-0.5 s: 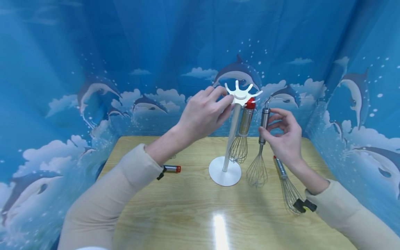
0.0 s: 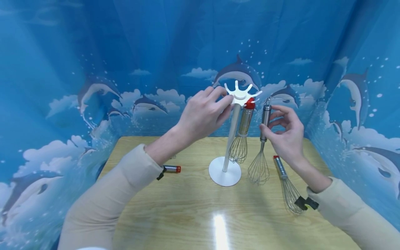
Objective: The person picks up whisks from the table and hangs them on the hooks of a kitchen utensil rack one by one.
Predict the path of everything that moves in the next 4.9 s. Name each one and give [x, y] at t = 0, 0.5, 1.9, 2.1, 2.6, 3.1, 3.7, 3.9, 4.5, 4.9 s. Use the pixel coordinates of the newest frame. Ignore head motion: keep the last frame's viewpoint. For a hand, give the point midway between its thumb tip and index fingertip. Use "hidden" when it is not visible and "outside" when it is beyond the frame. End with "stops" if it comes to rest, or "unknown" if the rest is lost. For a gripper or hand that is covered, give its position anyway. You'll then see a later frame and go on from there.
all-steel whisk: [262, 142] [264, 140] [265, 134] [265, 133] [262, 136] [258, 137] [254, 138] [254, 138] [253, 135] [250, 137]
right hand: [266, 116] [267, 112] [264, 105] [262, 106] [260, 110] [257, 111] [255, 112] [256, 112] [254, 112] [252, 113]

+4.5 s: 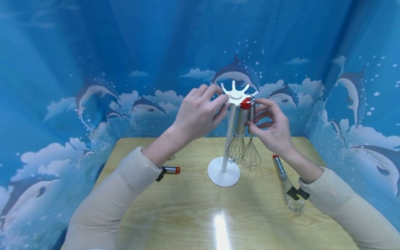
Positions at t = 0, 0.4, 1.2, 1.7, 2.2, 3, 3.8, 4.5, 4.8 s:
all-steel whisk: [251, 135] [248, 137] [244, 138] [241, 139] [239, 139] stops
left hand: [228, 102] [225, 101] [219, 101] stops
right hand: [252, 112] [250, 113] [245, 114] [242, 115] [242, 116] [250, 119] [263, 126] [270, 131] [273, 132]

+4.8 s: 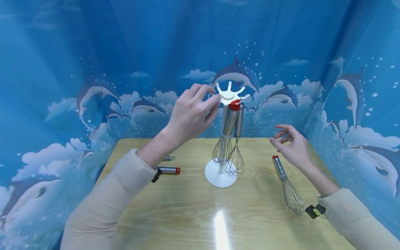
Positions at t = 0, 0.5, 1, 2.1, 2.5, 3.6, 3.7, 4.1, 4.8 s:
right hand: [272, 132] [276, 134] [276, 139] [279, 149] [280, 156] [278, 162] stops

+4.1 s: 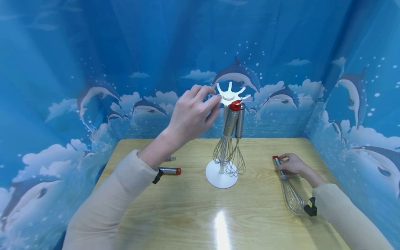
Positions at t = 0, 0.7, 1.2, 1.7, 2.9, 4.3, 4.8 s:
steel whisk with red cap: [286, 183] [286, 181] [284, 175] [279, 172] [270, 168] [263, 161] [262, 159]
right hand: [278, 163] [279, 161] [276, 155] [270, 150] [262, 144] [258, 136] [257, 134]

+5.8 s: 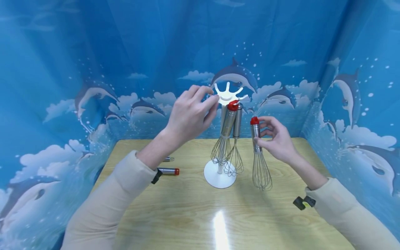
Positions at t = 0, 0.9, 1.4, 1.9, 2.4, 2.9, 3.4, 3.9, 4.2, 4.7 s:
steel whisk with red cap: [259, 153] [256, 145] [256, 141] [255, 136] [255, 132] [255, 127] [251, 121] [249, 118] stops
right hand: [255, 130] [255, 124] [255, 119] [254, 115] [255, 110] [255, 106] [251, 101] [248, 99] [247, 98] [244, 98]

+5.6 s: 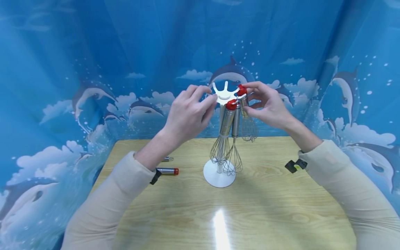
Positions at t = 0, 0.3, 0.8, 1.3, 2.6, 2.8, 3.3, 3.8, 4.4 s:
steel whisk with red cap: [246, 115] [246, 115] [245, 116] [243, 118] [234, 115] stops

